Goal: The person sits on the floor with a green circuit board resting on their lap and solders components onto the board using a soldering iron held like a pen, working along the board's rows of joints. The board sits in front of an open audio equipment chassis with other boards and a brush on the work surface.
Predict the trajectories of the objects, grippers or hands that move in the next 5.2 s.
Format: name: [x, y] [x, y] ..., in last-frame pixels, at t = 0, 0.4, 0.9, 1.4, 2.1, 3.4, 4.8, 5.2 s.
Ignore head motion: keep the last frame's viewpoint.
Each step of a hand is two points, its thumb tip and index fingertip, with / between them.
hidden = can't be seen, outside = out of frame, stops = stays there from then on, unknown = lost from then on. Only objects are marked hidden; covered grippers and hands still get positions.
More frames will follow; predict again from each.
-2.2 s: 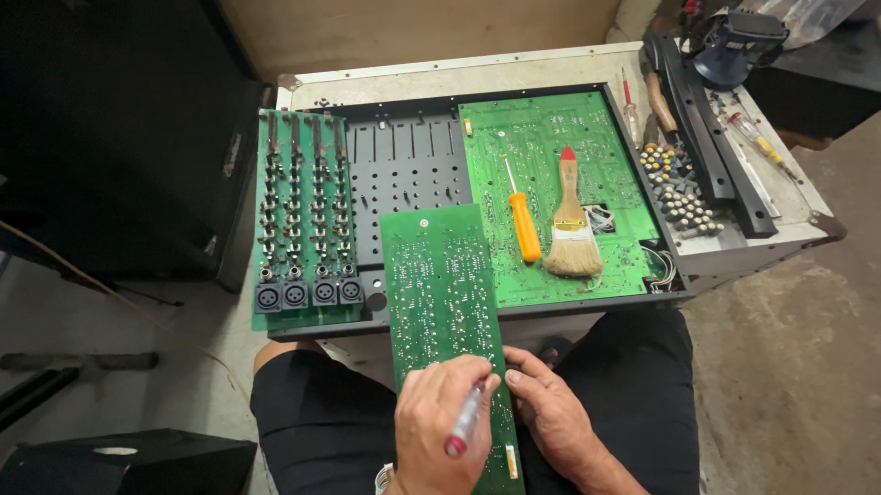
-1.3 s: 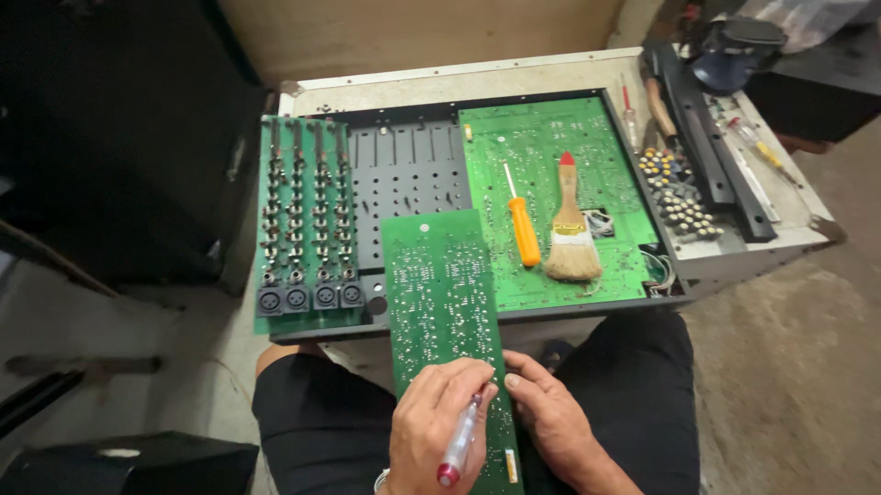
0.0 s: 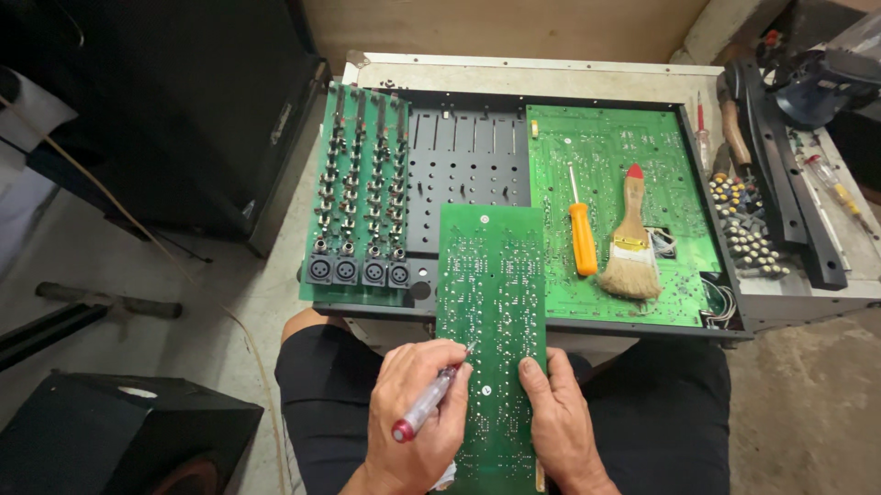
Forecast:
clear screwdriver with red cap: [428, 400] [476, 432] [489, 431] [491, 426] [483, 411] [506, 425] [507, 416] [508, 416]
left hand: [468, 369]/[460, 354] [490, 393]/[492, 373] [496, 400]/[498, 372] [498, 392]/[501, 362] [498, 369]/[496, 351] [507, 385]/[509, 355] stops

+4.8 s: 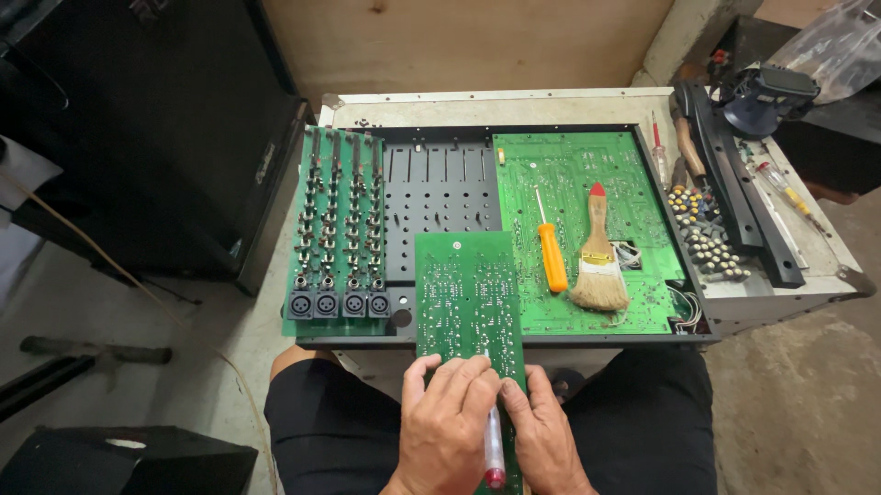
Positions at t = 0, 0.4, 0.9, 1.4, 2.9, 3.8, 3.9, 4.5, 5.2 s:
clear screwdriver with red cap: [493, 436] [493, 436] [494, 434] [492, 439] [501, 444] [476, 429] [470, 423] [481, 445] [481, 446]
left hand: [492, 401]/[492, 373] [491, 400]/[493, 372] [491, 399]/[492, 372] [490, 404]/[491, 374] [500, 402]/[498, 377] [477, 405]/[483, 377] [473, 402]/[482, 375] [486, 409]/[485, 380] [483, 413]/[486, 380]

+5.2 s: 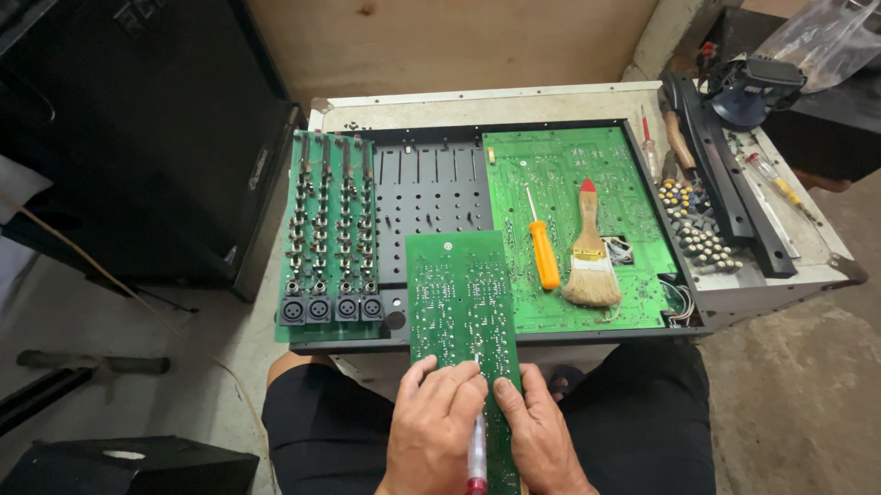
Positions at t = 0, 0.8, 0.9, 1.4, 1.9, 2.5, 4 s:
clear screwdriver with red cap: [478, 444] [483, 437] [485, 441] [491, 436] [491, 429] [487, 443] [498, 428]
left hand: [480, 412]/[481, 379] [486, 400]/[485, 375] stops

